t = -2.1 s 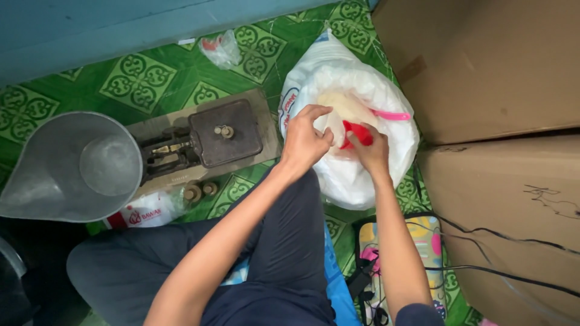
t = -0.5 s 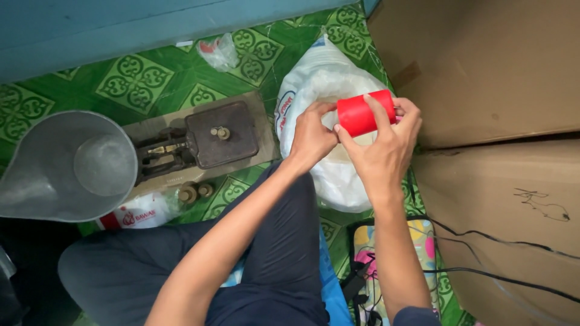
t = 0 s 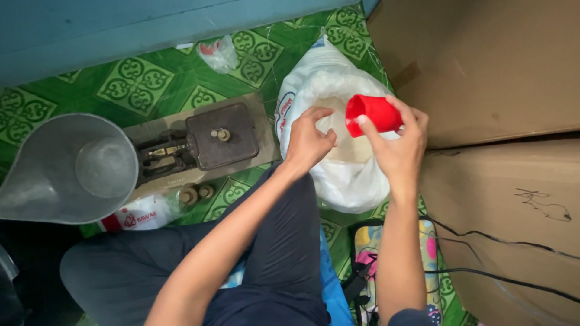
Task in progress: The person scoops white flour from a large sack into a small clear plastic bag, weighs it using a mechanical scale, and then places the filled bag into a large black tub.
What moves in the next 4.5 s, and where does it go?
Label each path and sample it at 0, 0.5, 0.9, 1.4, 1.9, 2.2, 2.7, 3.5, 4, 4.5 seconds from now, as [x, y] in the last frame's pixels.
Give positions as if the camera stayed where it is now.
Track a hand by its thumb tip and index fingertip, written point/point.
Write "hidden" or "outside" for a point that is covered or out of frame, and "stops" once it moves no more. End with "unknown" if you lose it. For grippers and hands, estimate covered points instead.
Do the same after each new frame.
red plastic cup: [373, 115] [360, 139] [354, 138] [343, 143] stops
small clear plastic bag of flour: [332, 125] [328, 126] [328, 124] [330, 122] [336, 119] [329, 125] [331, 122] [283, 142] [74, 191] [31, 195]
left hand: [330, 131]/[331, 111] [319, 129]/[323, 110] [319, 129]/[324, 109] [324, 131]/[327, 112] [322, 131]/[324, 111] [323, 131]/[325, 112] [321, 132]/[323, 112] [263, 135]/[278, 122] [38, 199]/[53, 165] [14, 206]/[15, 175]
right hand: [358, 121]/[389, 96] [347, 147]/[371, 127] [350, 143]/[368, 132] [330, 129]/[351, 100] [354, 117]/[358, 112] [339, 127]/[336, 121] [339, 119]/[350, 108] [297, 129]/[296, 122] [99, 166]/[91, 162] [50, 181]/[57, 179]

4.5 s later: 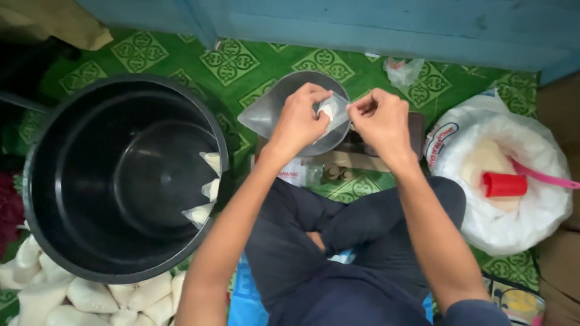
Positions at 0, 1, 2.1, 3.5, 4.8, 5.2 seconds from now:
red plastic cup: [505, 185] [505, 185] [505, 185] [505, 185] [516, 181] [532, 179]
small clear plastic bag of flour: [333, 112] [344, 124] [333, 123] stops
left hand: [322, 115]/[332, 95] [336, 130]/[342, 109] [328, 141]/[332, 137] [364, 230]/[364, 215] [381, 224]/[374, 204] [381, 223]/[370, 204]
right hand: [353, 108]/[356, 109] [362, 128]/[364, 128] [344, 113]/[345, 113] [340, 124]/[342, 108] [504, 185]/[536, 181] [535, 185]/[549, 181]

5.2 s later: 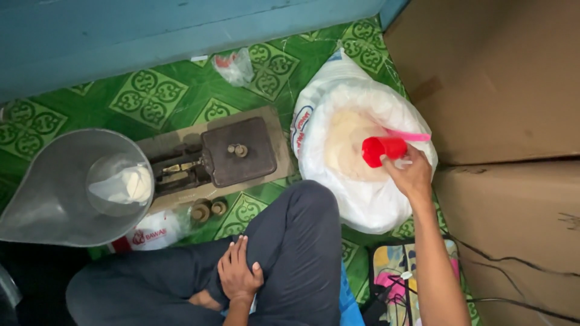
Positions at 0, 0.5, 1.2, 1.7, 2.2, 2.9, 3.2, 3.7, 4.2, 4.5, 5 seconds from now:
red plastic cup: [383, 150] [363, 141] [378, 153] [381, 149] [286, 159] [55, 229] [48, 214] [57, 198] [48, 201] stops
left hand: [257, 259]/[245, 238] [257, 259]/[246, 238] [255, 259]/[244, 238] [251, 262]/[241, 239] [254, 262]/[238, 243] [241, 266]/[234, 247] [242, 266]/[233, 249] [244, 263]/[235, 246] [235, 266]/[229, 248] stops
right hand: [384, 158]/[399, 145] [350, 152]/[376, 130] [383, 160]/[390, 143] [388, 154]/[397, 136] [301, 159]/[304, 129] [83, 224]/[83, 177] [88, 215]/[62, 174] [104, 210]/[65, 175] [93, 215]/[60, 177] stops

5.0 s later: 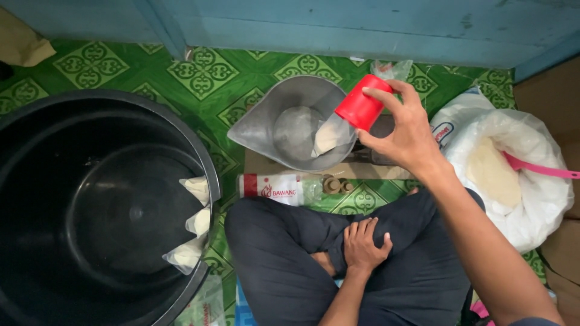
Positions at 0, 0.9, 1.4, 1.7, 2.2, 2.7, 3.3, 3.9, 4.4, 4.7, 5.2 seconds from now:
red plastic cup: [364, 103] [363, 104] [380, 108] [424, 116] [528, 152] [529, 185] [526, 177] [533, 176] [556, 164] [543, 138] [439, 110]
right hand: [360, 133]/[368, 90] [359, 133]/[363, 93] [381, 119]/[390, 86] [434, 125]/[441, 95] [532, 157]/[541, 151] [512, 187]/[546, 191] [519, 175]/[522, 183] [539, 181]/[545, 181] [568, 168]/[566, 164] [559, 143]/[558, 135] [445, 125]/[464, 90]

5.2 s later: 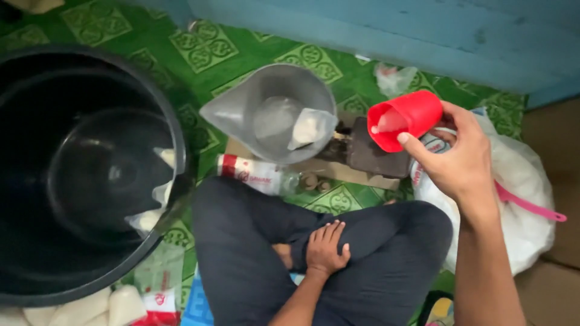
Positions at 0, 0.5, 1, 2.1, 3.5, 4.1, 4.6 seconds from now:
red plastic cup: [404, 120] [356, 105] [342, 101] [338, 99] [426, 130] [505, 207] [473, 201]
right hand: [405, 136]/[434, 103] [346, 129]/[380, 86] [329, 129]/[360, 81] [325, 127]/[350, 79] [440, 136]/[447, 119] [493, 210]/[533, 209] [500, 217]/[544, 202]

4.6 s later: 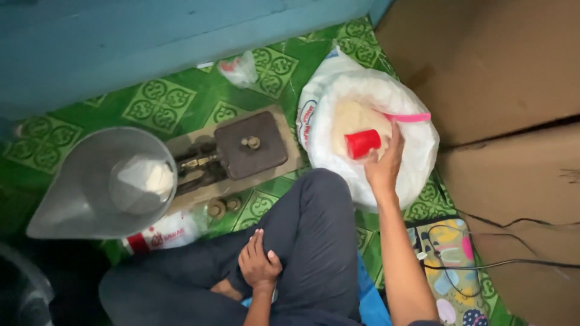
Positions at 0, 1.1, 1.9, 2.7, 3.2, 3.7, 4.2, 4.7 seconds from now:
left hand: [269, 250]/[261, 231] [255, 300]/[228, 279] outside outside outside [150, 321]/outside [145, 310]/[163, 324] [141, 310]/[161, 323]
right hand: [375, 152]/[394, 123] [266, 243]/[285, 218] [339, 282]/[362, 262] [243, 241]/[259, 218] [248, 229]/[256, 210] [235, 257]/[239, 238] [135, 170]/[161, 194] [143, 176]/[156, 188]

